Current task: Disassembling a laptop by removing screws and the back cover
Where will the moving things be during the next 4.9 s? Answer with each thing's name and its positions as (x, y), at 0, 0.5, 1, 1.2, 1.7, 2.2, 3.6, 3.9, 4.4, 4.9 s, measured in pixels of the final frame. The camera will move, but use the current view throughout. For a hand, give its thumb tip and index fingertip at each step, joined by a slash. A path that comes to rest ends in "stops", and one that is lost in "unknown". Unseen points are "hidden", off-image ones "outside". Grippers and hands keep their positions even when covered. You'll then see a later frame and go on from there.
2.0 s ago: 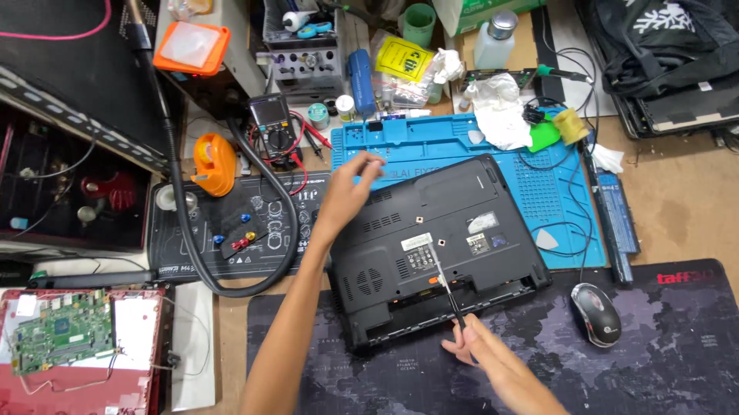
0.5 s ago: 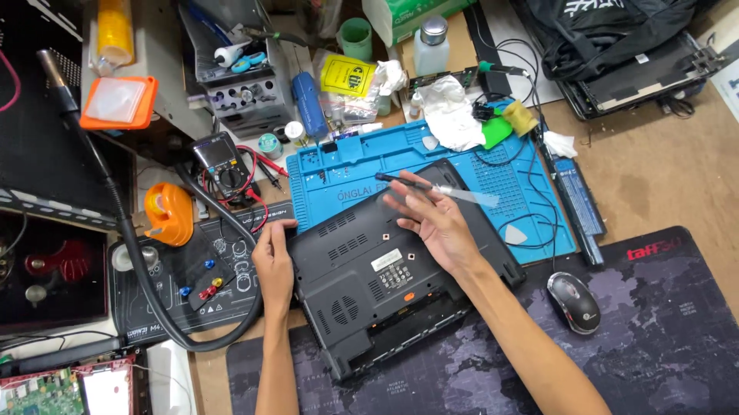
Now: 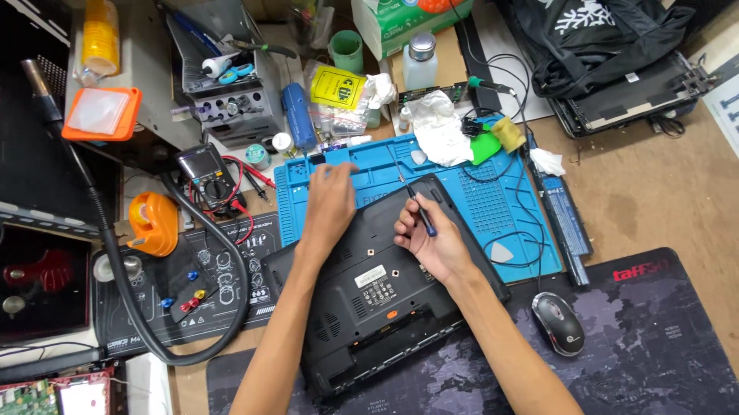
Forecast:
dark blue-handled precision screwdriver: (417, 209) (408, 195) (408, 194) (408, 194) (407, 196) (407, 201) (435, 203) (423, 202) (356, 232) (367, 233)
left hand: (347, 183)/(358, 172) (339, 174)/(352, 154) (336, 174)/(349, 159) (341, 176)/(350, 165) (336, 179)/(346, 160) (341, 184)/(347, 166) (344, 216)/(341, 214) (311, 254)/(308, 244) (293, 251)/(298, 258) (294, 251)/(298, 260)
right hand: (418, 195)/(411, 209) (415, 187)/(400, 197) (414, 187)/(392, 192) (415, 188)/(392, 193) (413, 190)/(390, 194) (406, 198)/(396, 195) (433, 205)/(423, 189) (442, 205)/(432, 191) (377, 228)/(384, 214) (382, 226)/(393, 219)

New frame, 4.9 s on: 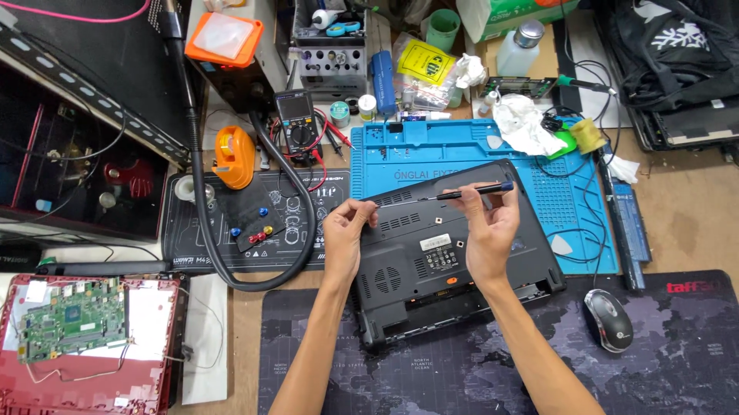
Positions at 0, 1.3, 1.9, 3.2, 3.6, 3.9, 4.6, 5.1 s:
dark blue-handled precision screwdriver: (453, 195) (454, 211) (513, 189) (566, 169) (571, 169) (568, 172) stops
left hand: (374, 201)/(375, 211) (393, 210)/(389, 219) (429, 254)/(404, 192) (456, 261)/(456, 218) stops
right hand: (471, 190)/(481, 186) (482, 213)/(495, 199) (541, 175)/(587, 160) (577, 157)/(595, 143) (575, 158)/(603, 145) (572, 157)/(601, 145) (582, 151)/(592, 144) (572, 154)/(596, 144)

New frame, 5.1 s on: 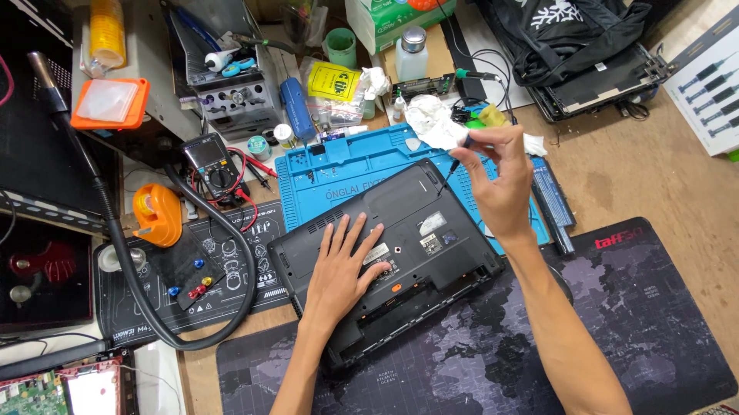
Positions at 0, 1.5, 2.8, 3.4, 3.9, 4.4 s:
dark blue-handled precision screwdriver: (454, 165) (391, 169) (397, 170) (403, 172) stops
left hand: (391, 266)/(383, 226) (386, 256)/(377, 222) (348, 149)/(347, 138) (337, 150)/(342, 138) (344, 156)/(357, 132) (345, 158)/(360, 133)
right hand: (456, 147)/(474, 134) (398, 177)/(414, 198) (409, 177)/(420, 199) (421, 174)/(432, 197) stops

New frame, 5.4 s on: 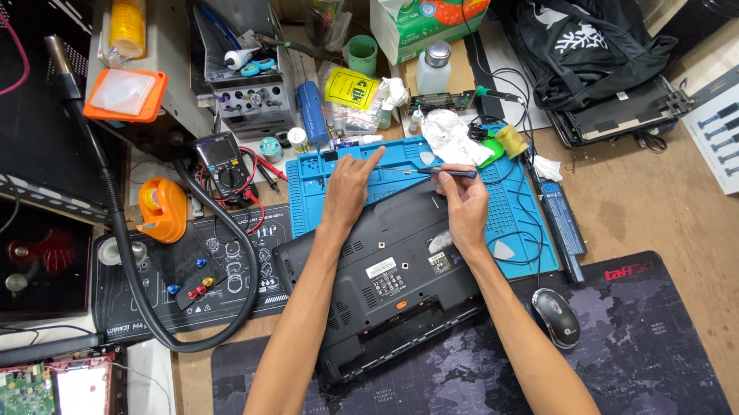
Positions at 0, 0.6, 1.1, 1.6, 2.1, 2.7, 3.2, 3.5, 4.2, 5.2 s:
dark blue-handled precision screwdriver: (432, 171) (436, 169) (445, 176) (284, 271) (261, 279) (253, 284) (261, 279) (272, 265) (471, 159) (469, 141)
left hand: (361, 171)/(380, 150) (360, 204)/(361, 174) (283, 282)/(284, 254) (257, 295)/(276, 278) (260, 297)/(277, 281) (261, 298)/(279, 279) (262, 296)/(277, 279) (284, 288)/(281, 278) (353, 287)/(341, 254) (392, 267)/(380, 224)
right hand: (442, 175)/(442, 168) (458, 171)/(468, 162) (458, 173)/(491, 162) (294, 269)/(303, 247) (258, 287)/(255, 265) (254, 280)/(248, 271) (270, 273)/(268, 254) (279, 269)/(283, 249) (486, 149)/(516, 130) (470, 133)/(486, 111)

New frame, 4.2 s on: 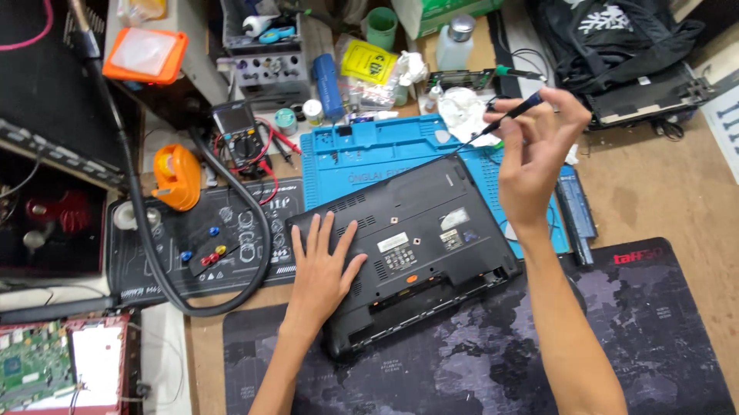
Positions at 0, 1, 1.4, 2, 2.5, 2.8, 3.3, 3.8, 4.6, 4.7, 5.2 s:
dark blue-handled precision screwdriver: (497, 124) (493, 110) (521, 119) (512, 153) (512, 152) (507, 158) stops
left hand: (366, 256)/(356, 223) (405, 239)/(395, 196) (405, 239)/(395, 196) (405, 237)/(373, 193) stops
right hand: (513, 115)/(545, 95) (494, 102)/(512, 79) (528, 112)/(553, 88) (508, 145)/(547, 127) (517, 136)/(546, 122) (515, 139)/(548, 130) (516, 135)/(534, 128) (506, 138)/(541, 132) (498, 146)/(533, 133) (511, 138)/(540, 132) (509, 139)/(537, 132)

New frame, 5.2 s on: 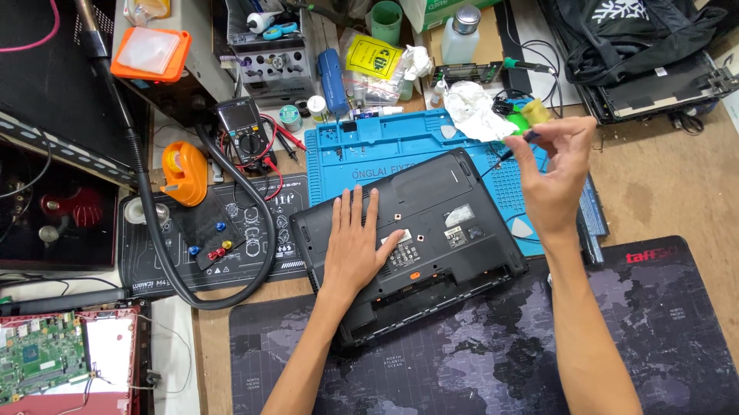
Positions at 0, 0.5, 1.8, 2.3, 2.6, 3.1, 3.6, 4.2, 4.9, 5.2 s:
dark blue-handled precision screwdriver: (508, 154) (501, 152) (276, 185) (259, 202) (254, 203) (251, 198) (248, 208) (248, 205) (254, 205) (295, 186)
left hand: (405, 234)/(376, 191) (405, 234)/(376, 191) (306, 238)/(274, 214) stops
right hand: (513, 134)/(542, 126) (505, 143)/(529, 123) (281, 180)/(275, 153) (258, 198)/(244, 181) (251, 200)/(248, 187) (244, 207)/(242, 189) (244, 211)/(240, 199) (247, 211)/(241, 194) (257, 206)/(245, 201) (310, 177)/(290, 162)

